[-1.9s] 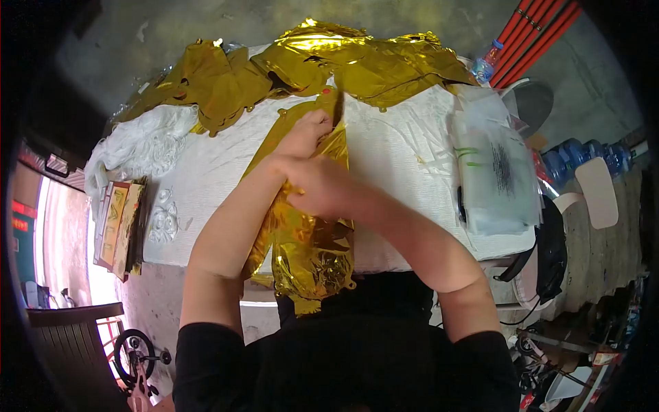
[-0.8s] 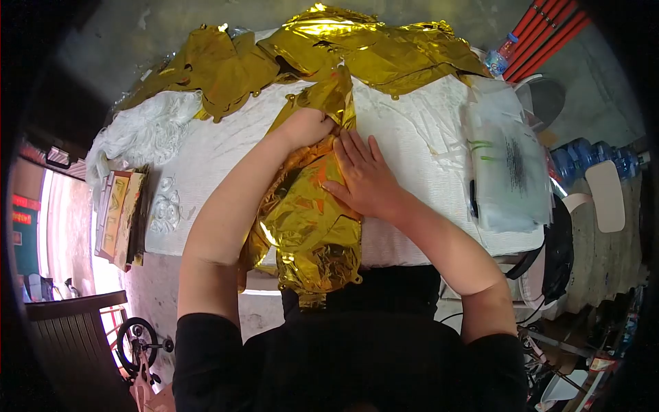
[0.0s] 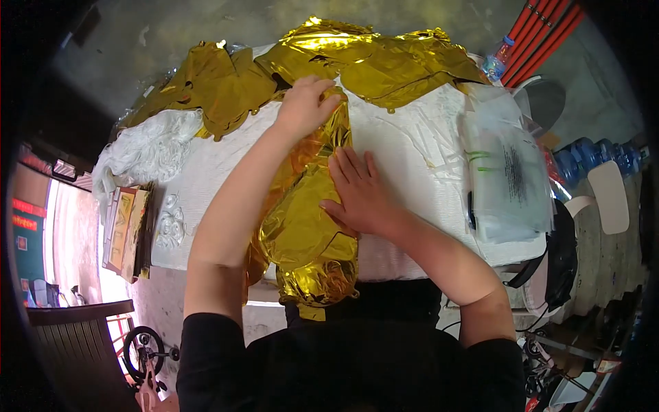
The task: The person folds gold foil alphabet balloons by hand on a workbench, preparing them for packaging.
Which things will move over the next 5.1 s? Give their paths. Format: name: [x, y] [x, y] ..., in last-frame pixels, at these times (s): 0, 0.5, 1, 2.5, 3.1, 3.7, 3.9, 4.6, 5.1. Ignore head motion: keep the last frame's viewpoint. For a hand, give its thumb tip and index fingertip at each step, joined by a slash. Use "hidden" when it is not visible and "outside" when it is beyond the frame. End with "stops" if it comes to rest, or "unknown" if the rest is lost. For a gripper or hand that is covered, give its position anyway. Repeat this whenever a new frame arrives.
gold foil letter balloon: [309, 200] [316, 192] [314, 197] [301, 211] [312, 204] [319, 204] [316, 208] stops
left hand: [331, 94]/[328, 83] [347, 96]/[338, 89] [340, 96]/[344, 93] [256, 270]/[246, 246] [289, 225]/[284, 214] unknown
right hand: [323, 203]/[335, 159] [324, 203]/[336, 158] [323, 203]/[335, 159] [323, 206]/[333, 157] [335, 201]/[332, 156] [331, 191]/[334, 154] [325, 200]/[329, 156] [327, 192]/[331, 151] [345, 211]/[342, 172]

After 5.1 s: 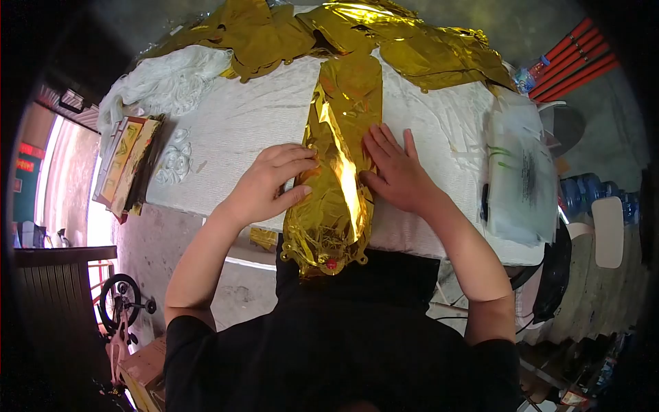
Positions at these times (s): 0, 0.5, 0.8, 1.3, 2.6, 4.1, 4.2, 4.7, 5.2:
gold foil letter balloon: [340, 167] [340, 163] [332, 165] [330, 182] [339, 140] [337, 137] stops
left hand: [303, 191]/[314, 166] [304, 193]/[317, 167] [299, 192]/[313, 167] [284, 235]/[307, 213] [314, 163]/[307, 167] [318, 214]/[335, 183] [306, 199]/[319, 173] [285, 159]/[300, 143] [286, 152]/[304, 139]
right hand: [365, 174]/[369, 135] [366, 165]/[365, 130] [349, 179]/[335, 146] [351, 216]/[331, 182] [365, 156]/[366, 163] [353, 202]/[350, 152] stops

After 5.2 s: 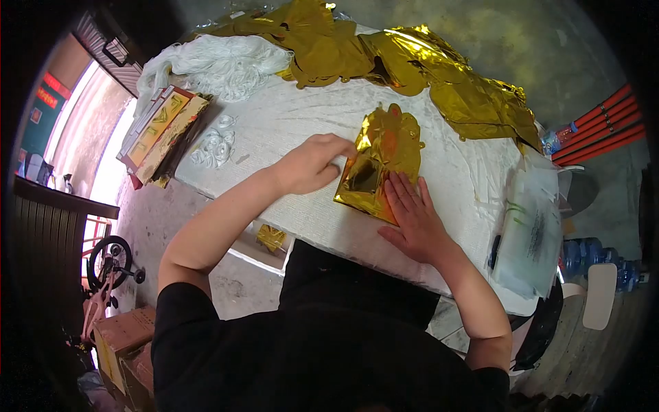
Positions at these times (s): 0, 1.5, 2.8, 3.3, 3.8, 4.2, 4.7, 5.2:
gold foil letter balloon: [381, 165] [381, 165] [384, 183] [379, 209] [380, 190] [378, 190] stops
left hand: [332, 167]/[351, 160] [353, 152]/[344, 136] [354, 168]/[346, 165] [351, 172]/[357, 168] [349, 170]/[346, 163] [348, 170]/[341, 162] stops

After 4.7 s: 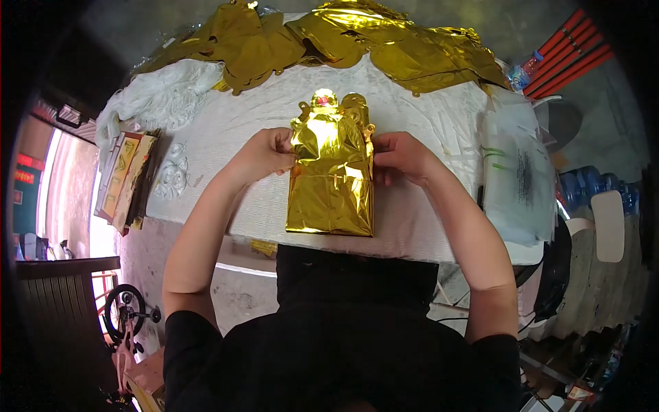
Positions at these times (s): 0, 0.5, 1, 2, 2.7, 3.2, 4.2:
gold foil letter balloon: [332, 169] [331, 169] [331, 170] [330, 172] [335, 194] [335, 194] [340, 191]
left hand: [294, 161]/[289, 157] [294, 163]/[289, 156] [296, 162]/[292, 155] [299, 163]/[286, 155] [293, 174]/[304, 164] [301, 203]/[312, 155] [298, 167]/[306, 153]
right hand: [369, 161]/[358, 154] [364, 156]/[359, 155] [368, 152]/[362, 156] [361, 148]/[364, 157] [376, 169]/[372, 166] [376, 165]/[372, 158] [375, 161]/[368, 154]

